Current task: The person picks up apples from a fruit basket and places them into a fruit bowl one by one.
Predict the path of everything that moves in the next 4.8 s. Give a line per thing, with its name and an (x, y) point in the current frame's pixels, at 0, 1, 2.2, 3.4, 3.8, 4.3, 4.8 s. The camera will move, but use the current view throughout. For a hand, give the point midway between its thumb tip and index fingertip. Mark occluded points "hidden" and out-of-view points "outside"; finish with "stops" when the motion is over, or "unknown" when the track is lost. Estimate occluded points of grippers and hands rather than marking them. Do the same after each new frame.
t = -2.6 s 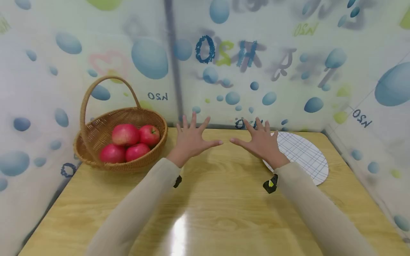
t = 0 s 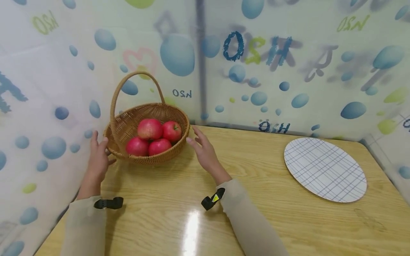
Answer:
wicker basket with handle: (148, 132) (149, 132) (174, 135) (212, 139) (228, 140) (236, 140) (236, 140)
red apple: (150, 129) (151, 129) (176, 132) (213, 136) (229, 137) (236, 137) (237, 137)
red apple: (172, 132) (173, 131) (196, 133) (231, 137) (245, 139) (252, 138) (252, 138)
red apple: hidden hidden hidden (204, 135) (216, 137) (222, 137) (222, 136)
left hand: (96, 133) (103, 132) (130, 137) (169, 143) (185, 144) (193, 142) (189, 131)
right hand: (186, 131) (182, 134) (208, 137) (250, 144) (266, 144) (274, 143) (274, 143)

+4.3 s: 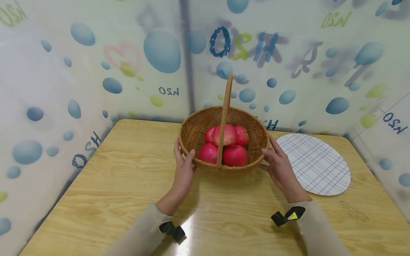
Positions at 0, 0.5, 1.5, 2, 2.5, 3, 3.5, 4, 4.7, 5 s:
red apple: (224, 135) (225, 135) (224, 136) (225, 136) (225, 136) (225, 135) (225, 135) (227, 136) (238, 124) (250, 124)
left hand: (181, 142) (177, 130) stops
right hand: (262, 140) (262, 140) (262, 138) (248, 132) (227, 130) (219, 132) (217, 134) (218, 134) (236, 123) (250, 122)

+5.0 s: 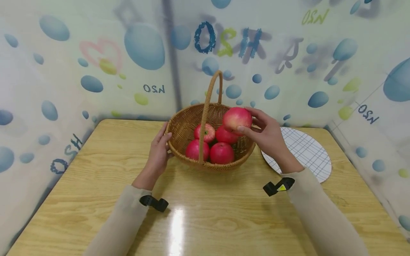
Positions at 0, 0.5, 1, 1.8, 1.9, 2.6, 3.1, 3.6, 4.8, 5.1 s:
red apple: (237, 120) (267, 123) (279, 126) (272, 138) (271, 139) (272, 140) (273, 140) (274, 140) stops
right hand: (237, 118) (272, 118) (283, 120) (277, 131) (275, 132) (273, 133) (270, 136) (277, 131) (273, 136) (274, 135)

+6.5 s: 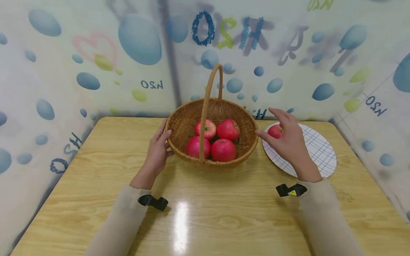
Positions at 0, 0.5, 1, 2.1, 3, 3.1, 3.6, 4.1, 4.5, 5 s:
red apple: (228, 130) (228, 130) (228, 130) (227, 129) (226, 120) (229, 118) (254, 119) (286, 130) (297, 134) (303, 143)
right hand: (259, 120) (234, 119) (223, 121) (218, 129) (220, 115) (223, 113) (250, 114) (281, 124) (292, 129) (298, 137)

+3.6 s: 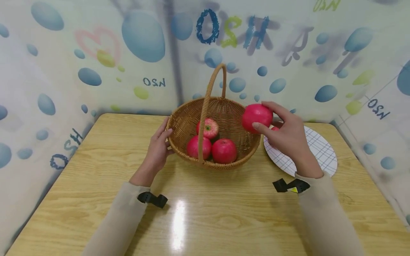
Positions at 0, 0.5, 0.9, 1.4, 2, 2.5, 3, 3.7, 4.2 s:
red apple: (257, 119) (289, 131) (299, 135) (305, 144) (303, 147) (302, 145) (302, 144) stops
right hand: (254, 113) (285, 125) (294, 130) (300, 138) (297, 142) (297, 140) (295, 138) (301, 137) (301, 136)

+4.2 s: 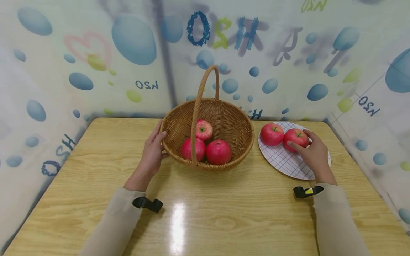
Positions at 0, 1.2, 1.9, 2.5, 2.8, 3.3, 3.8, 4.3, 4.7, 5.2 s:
right hand: (294, 135) (292, 123) (240, 127) (218, 122) (211, 115) (197, 117) (199, 127) (199, 131) (198, 131) (197, 127)

